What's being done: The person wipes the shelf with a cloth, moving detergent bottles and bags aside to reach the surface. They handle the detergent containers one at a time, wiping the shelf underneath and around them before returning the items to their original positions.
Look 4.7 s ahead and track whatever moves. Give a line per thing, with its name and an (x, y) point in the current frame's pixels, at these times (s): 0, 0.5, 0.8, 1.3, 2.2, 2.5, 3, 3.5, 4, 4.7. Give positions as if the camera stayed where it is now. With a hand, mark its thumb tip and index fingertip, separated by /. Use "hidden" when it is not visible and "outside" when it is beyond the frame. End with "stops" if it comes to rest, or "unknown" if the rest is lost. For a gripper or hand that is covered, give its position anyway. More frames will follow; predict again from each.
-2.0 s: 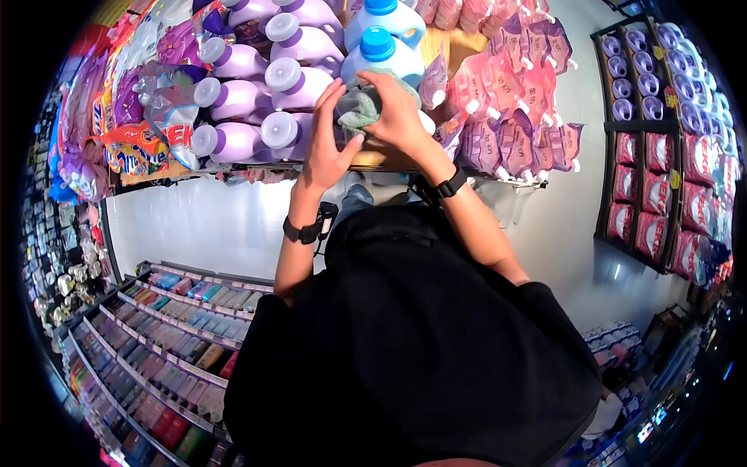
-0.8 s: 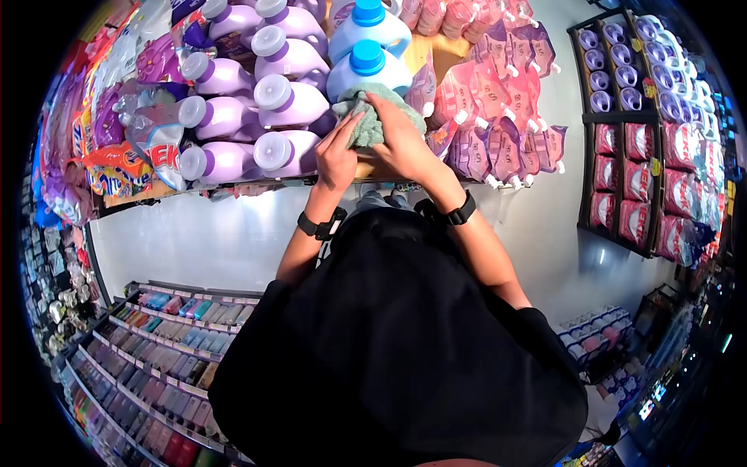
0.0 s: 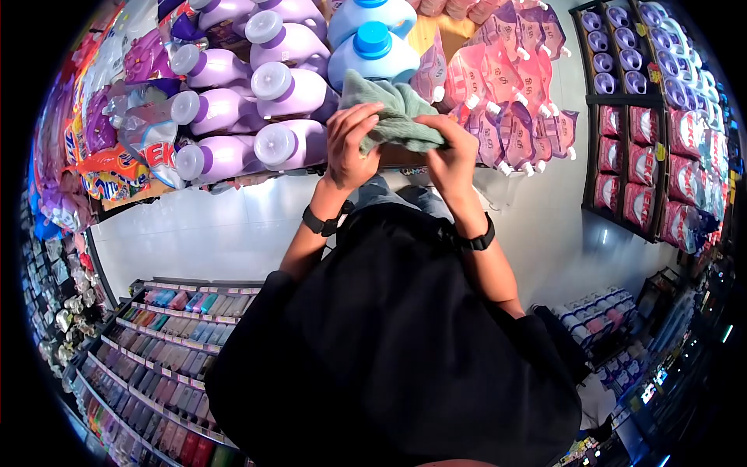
green cleaning cloth: (392, 117) (580, 226) (599, 252) (594, 215) (560, 139) (571, 135) (580, 131) (580, 157) (591, 81) (561, 31)
left hand: (381, 134)/(375, 118) (487, 201)/(498, 201) (566, 244)/(586, 220) (596, 218)/(609, 206) (565, 151)/(564, 130) (571, 155)/(573, 135) (570, 156)/(570, 138) (570, 152)/(566, 135) (614, 100)/(614, 88) (550, 35)/(541, 29)
right hand: (427, 147)/(417, 122) (593, 226)/(596, 208) (617, 271)/(613, 255) (581, 216)/(582, 194) (565, 146)/(562, 135) (569, 147)/(571, 132) (580, 140)/(581, 127) (583, 151)/(575, 146) (597, 88)/(588, 80) (568, 40)/(559, 28)

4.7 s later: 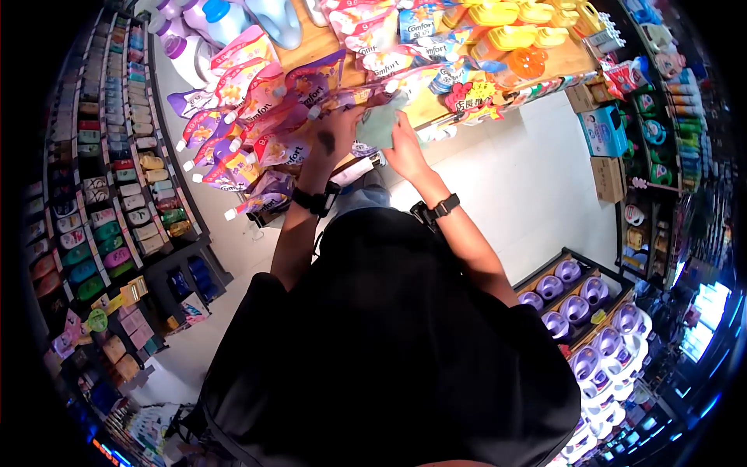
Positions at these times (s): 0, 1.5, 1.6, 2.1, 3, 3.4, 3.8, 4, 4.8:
green cleaning cloth: (379, 125) (482, 71) (482, 69) (461, 54) (488, 42) (457, 54) (465, 48) (455, 52) (449, 51)
left hand: (358, 115)/(359, 104) (465, 64)/(461, 47) (463, 65)/(453, 53) (451, 64)/(447, 61) (453, 63)/(450, 57) (453, 65)/(452, 63) (456, 64)/(452, 60) (447, 66)/(448, 63) (444, 70)/(445, 64)
right hand: (382, 144)/(378, 117) (494, 77)/(490, 67) (496, 77)/(491, 67) (476, 68)/(465, 47) (487, 51)/(477, 35) (462, 60)/(456, 55) (467, 48)/(457, 42) (462, 62)/(453, 55) (459, 60)/(448, 55)

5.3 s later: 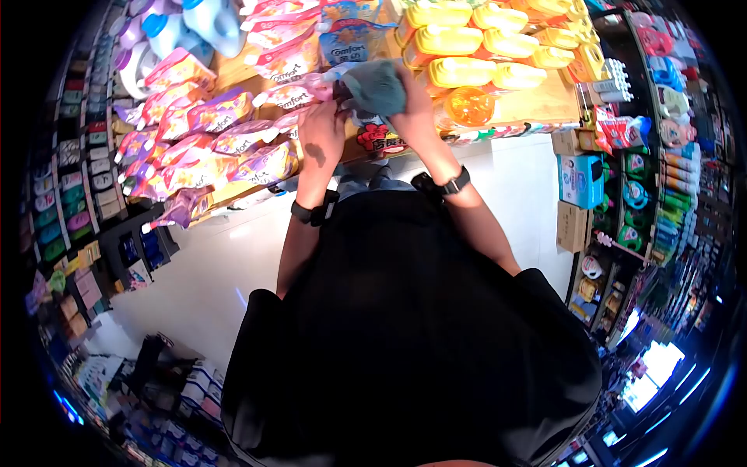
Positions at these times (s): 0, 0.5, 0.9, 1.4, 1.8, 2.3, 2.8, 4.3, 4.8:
green cleaning cloth: (376, 88) (476, 101) (486, 103) (479, 66) (484, 53) (491, 57) (587, 88) (525, 97) (573, 96)
left hand: (342, 113)/(338, 109) (372, 115)/(387, 106) (472, 122)/(485, 116) (493, 115)/(504, 105) (500, 111)/(505, 99) (496, 111)/(502, 97) (519, 109)/(527, 104) (525, 109)/(521, 94) (573, 106)/(574, 97)
right hand: (386, 101)/(390, 68) (480, 111)/(480, 90) (487, 108)/(489, 90) (493, 72)/(486, 59) (491, 55)/(483, 45) (498, 55)/(492, 43) (591, 87)/(604, 74) (535, 114)/(527, 96) (578, 116)/(574, 100)

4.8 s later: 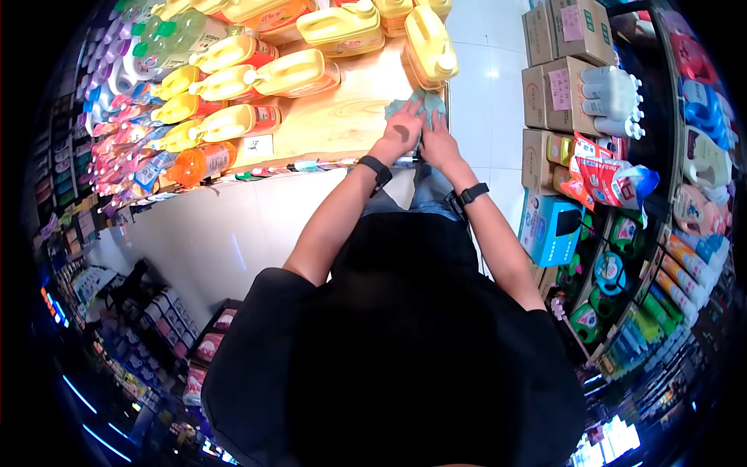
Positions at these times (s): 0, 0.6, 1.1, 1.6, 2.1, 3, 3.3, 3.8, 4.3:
green cleaning cloth: (418, 111) (371, 88) (374, 79) (366, 75) (370, 111) (365, 118) (416, 118) (373, 105) (299, 116)
left hand: (413, 127)/(423, 111) (374, 109)/(371, 85) (376, 100)/(378, 75) (375, 101)/(362, 71) (374, 132)/(373, 112) (381, 130)/(379, 129) (428, 135)/(424, 129) (375, 128)/(373, 109) (305, 130)/(295, 115)
right hand: (421, 143)/(422, 117) (382, 110)/(374, 87) (381, 108)/(382, 77) (376, 99)/(367, 70) (370, 145)/(368, 116) (382, 140)/(375, 127) (425, 139)/(418, 120) (375, 135)/(374, 107) (305, 138)/(298, 110)

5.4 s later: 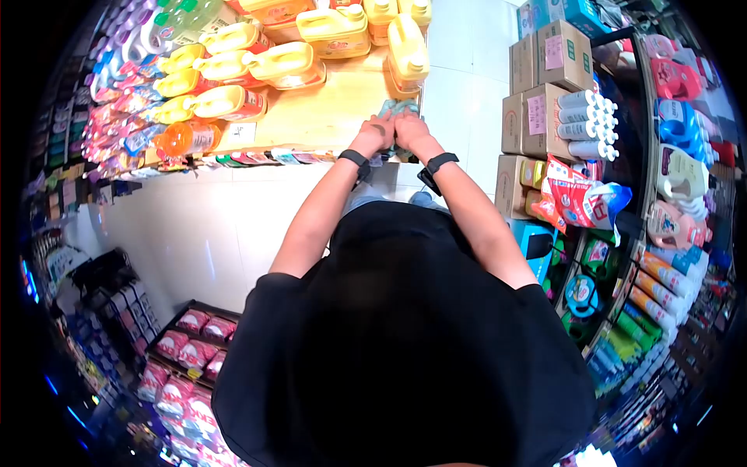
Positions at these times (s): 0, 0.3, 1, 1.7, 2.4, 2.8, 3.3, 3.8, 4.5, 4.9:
green cleaning cloth: (398, 117) (397, 125) (353, 95) (339, 104) (342, 107) (343, 108) (354, 118) (356, 117) (353, 113) (346, 116)
yellow detergent jug: (287, 67) (287, 67) (287, 67) (287, 67) (284, 64) (282, 76) (290, 90) (293, 88) (293, 85) (292, 91)
left hand: (391, 134)/(397, 117) (391, 151)/(394, 130) (354, 108)/(351, 88) (342, 124)/(341, 108) (295, 55)/(287, 42) (288, 67)/(281, 61) (284, 82)/(285, 72) (306, 83)/(296, 63) (314, 82)/(302, 69) (307, 93)/(298, 82)
right hand: (399, 134)/(399, 120) (402, 142)/(399, 130) (364, 116)/(359, 91) (354, 128)/(342, 105) (356, 122)/(349, 101) (357, 124)/(349, 101) (371, 133)/(361, 114) (373, 131)/(363, 112) (367, 125)/(359, 106) (359, 108)/(350, 98)

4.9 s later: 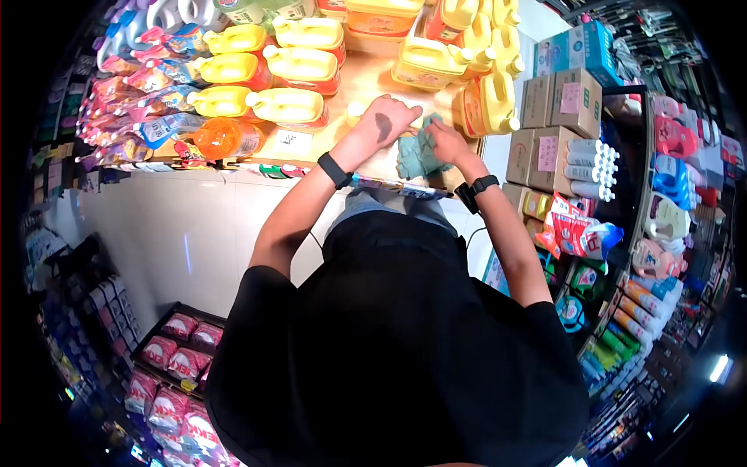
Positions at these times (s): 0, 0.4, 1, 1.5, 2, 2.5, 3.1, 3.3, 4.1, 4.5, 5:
green cleaning cloth: (420, 151) (426, 147) (426, 147) (426, 147) (426, 147) (426, 147) (426, 147) (426, 147) (426, 147) (423, 146) (419, 130)
yellow detergent jug: (383, 117) (366, 115) stops
yellow detergent jug: (430, 64) (423, 63) (424, 64) (423, 63) (418, 69) (423, 87) (428, 86) (422, 70) (422, 67) (428, 67) (428, 67)
left hand: (415, 130)/(407, 115) (397, 122)/(386, 107) (397, 123)/(385, 106) (396, 122)/(388, 105) (398, 124)/(385, 109) (398, 126)/(387, 109) (398, 127)/(386, 112) (397, 129)/(385, 113) (395, 124)/(390, 106) (391, 124)/(390, 106) (388, 122)/(389, 105)
right hand: (436, 147)/(427, 133) (450, 62)/(444, 42) (436, 54)/(436, 38) (435, 53)/(436, 40) (427, 63)/(427, 51) (434, 72)/(426, 69) (450, 77)/(441, 69) (438, 61)/(439, 52) (437, 60)/(439, 50) (427, 168)/(429, 135) (422, 143)/(423, 118)

